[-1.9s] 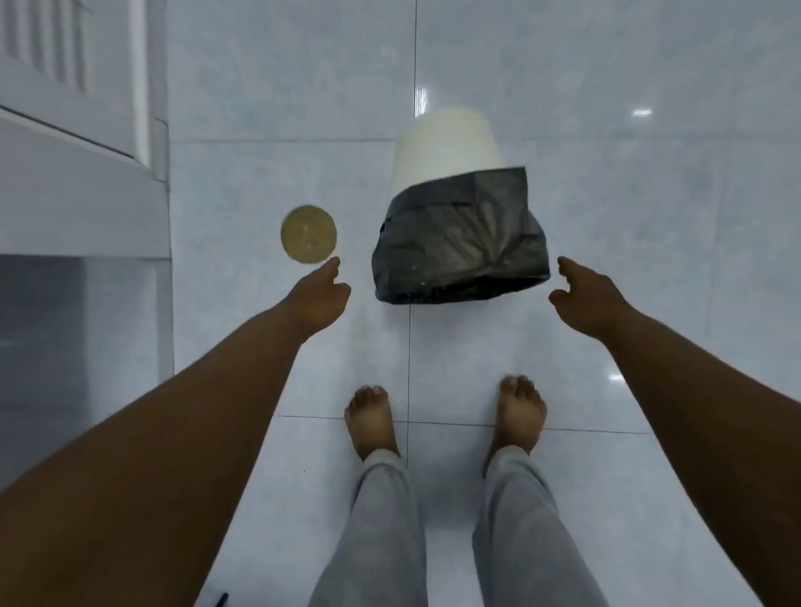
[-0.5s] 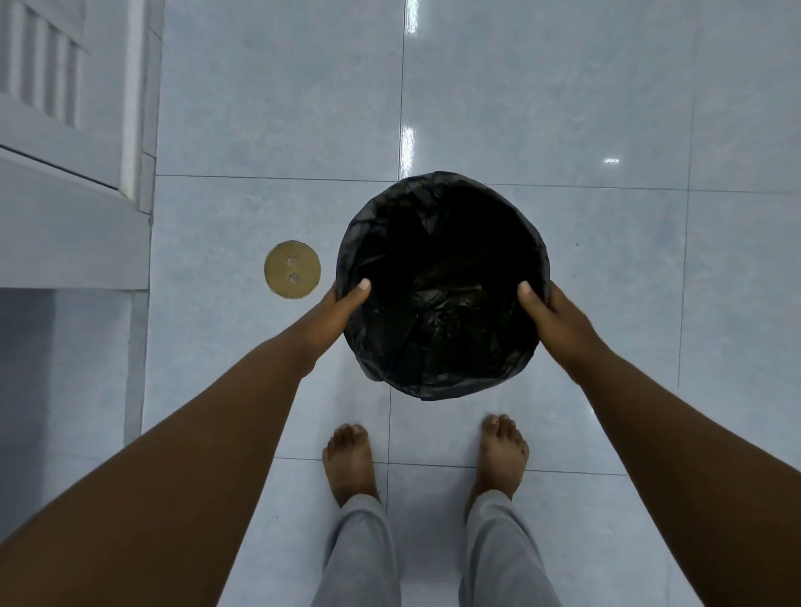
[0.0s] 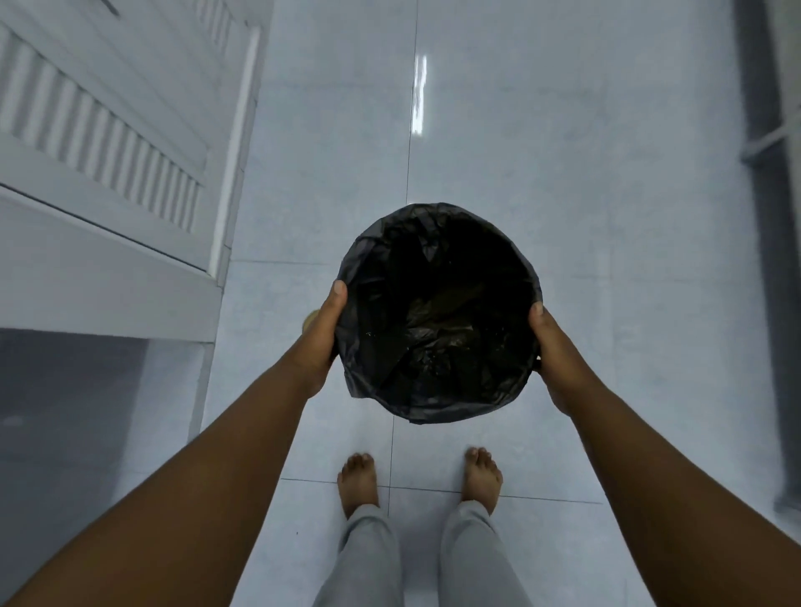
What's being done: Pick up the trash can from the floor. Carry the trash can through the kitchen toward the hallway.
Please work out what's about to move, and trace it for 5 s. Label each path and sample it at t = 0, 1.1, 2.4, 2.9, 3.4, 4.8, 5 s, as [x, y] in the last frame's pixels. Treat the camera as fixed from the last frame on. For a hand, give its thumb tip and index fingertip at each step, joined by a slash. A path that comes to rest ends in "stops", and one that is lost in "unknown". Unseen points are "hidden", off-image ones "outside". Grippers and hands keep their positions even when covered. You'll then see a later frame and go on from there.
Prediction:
white trash can with black liner: [438, 315] hidden outside outside outside outside outside

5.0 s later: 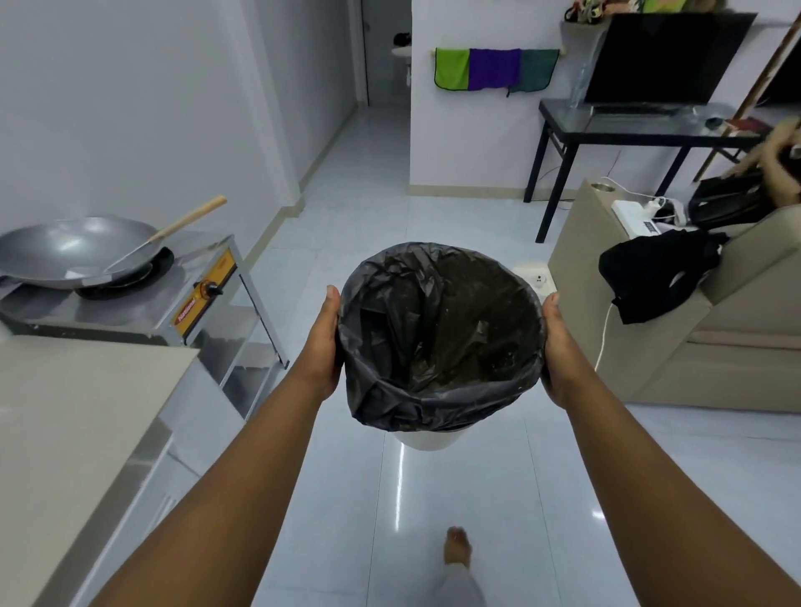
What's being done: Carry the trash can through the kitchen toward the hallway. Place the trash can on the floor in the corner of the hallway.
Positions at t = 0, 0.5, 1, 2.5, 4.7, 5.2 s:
white trash can with black liner: [439, 344] [445, 227] [417, 168] [312, 117] [290, 273] [288, 272]
left hand: [335, 280]/[385, 286] [370, 192]/[401, 199] [366, 135]/[385, 145] [273, 111]/[286, 112] unknown
right hand: [549, 288]/[504, 294] [512, 181]/[488, 200] [467, 137]/[455, 158] [331, 93]/[325, 111] [291, 250]/[289, 260] [306, 254]/[309, 269]

